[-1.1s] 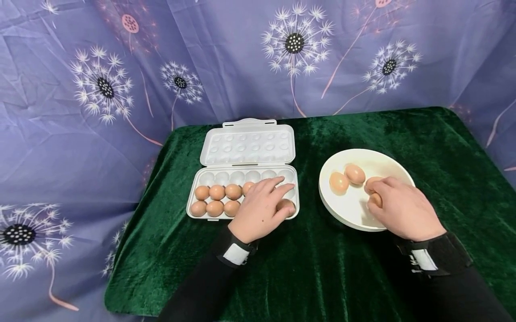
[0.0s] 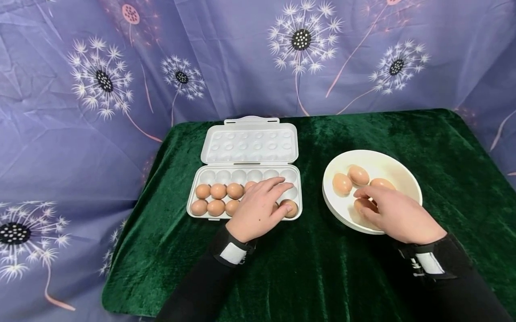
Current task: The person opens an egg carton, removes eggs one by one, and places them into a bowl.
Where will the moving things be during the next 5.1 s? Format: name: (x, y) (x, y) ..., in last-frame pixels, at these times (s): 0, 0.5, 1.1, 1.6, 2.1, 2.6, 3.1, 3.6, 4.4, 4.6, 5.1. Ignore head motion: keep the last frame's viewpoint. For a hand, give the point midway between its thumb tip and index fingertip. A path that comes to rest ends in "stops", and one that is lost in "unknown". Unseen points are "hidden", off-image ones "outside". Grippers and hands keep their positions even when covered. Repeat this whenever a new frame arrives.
brown egg: (364, 207) (334, 195) (308, 202) (306, 204) (290, 191) (288, 190) (291, 192) stops
brown egg: (382, 186) (382, 186) (382, 186) (382, 186) (382, 186) (382, 186) (382, 186) (377, 190) (369, 196) (367, 200) (365, 201)
left hand: (294, 195) (302, 196) (311, 202) (311, 205) (295, 192) (291, 190) (293, 190) (297, 189) (296, 193) stops
right hand: (358, 205) (334, 188) (307, 191) (303, 191) (316, 186) (328, 186) (336, 188) (352, 188) (367, 196) (366, 199) (363, 201)

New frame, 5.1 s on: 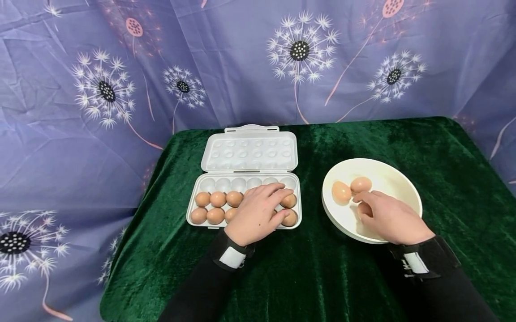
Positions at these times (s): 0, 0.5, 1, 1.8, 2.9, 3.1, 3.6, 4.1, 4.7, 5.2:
brown egg: (364, 209) (355, 198) (320, 203) (306, 208) (287, 185) (288, 181) (292, 182) (290, 185) stops
left hand: (293, 202) (295, 202) (304, 201) (306, 199) (292, 182) (294, 179) (298, 179) (295, 182) (289, 184) (289, 187)
right hand: (363, 209) (351, 193) (319, 201) (302, 210) (326, 202) (329, 202) (332, 202) (336, 199) (340, 196) (340, 186)

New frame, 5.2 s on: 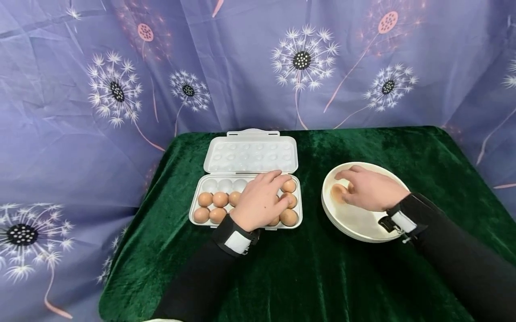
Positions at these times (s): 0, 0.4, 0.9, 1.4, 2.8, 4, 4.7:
brown egg: (339, 193) (336, 193) (343, 188) (328, 186) (279, 178) (273, 186) (273, 186)
brown egg: (372, 182) (372, 182) (372, 182) (372, 182) (372, 182) hidden (364, 189)
left hand: (292, 187) (292, 188) (293, 185) (299, 182) (288, 177) (284, 181) (291, 191)
right hand: (340, 187) (345, 200) (343, 193) (326, 189) (315, 190) (347, 190) (364, 193)

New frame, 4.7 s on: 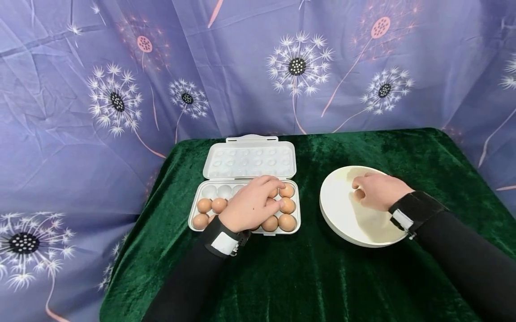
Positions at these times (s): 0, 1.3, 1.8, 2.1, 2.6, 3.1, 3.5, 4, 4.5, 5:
brown egg: (360, 192) (312, 198) (291, 197) (266, 189) (254, 185) (255, 189) stops
left hand: (287, 195) (303, 200) (297, 195) (273, 189) (259, 186) (257, 189) (257, 185) (244, 218) (246, 243) (247, 247)
right hand: (361, 197) (311, 201) (293, 199) (298, 196) (304, 199) (303, 203) (290, 196) (282, 132) (281, 142) (280, 130)

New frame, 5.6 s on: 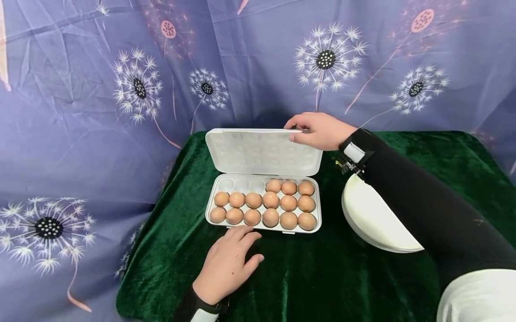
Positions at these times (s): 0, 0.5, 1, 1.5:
white plastic egg carton lid: (264, 150) (255, 188) (261, 200) (263, 200)
left hand: (264, 247) (257, 250) (244, 245) (233, 214)
right hand: (292, 134) (290, 191) (290, 225) (287, 227)

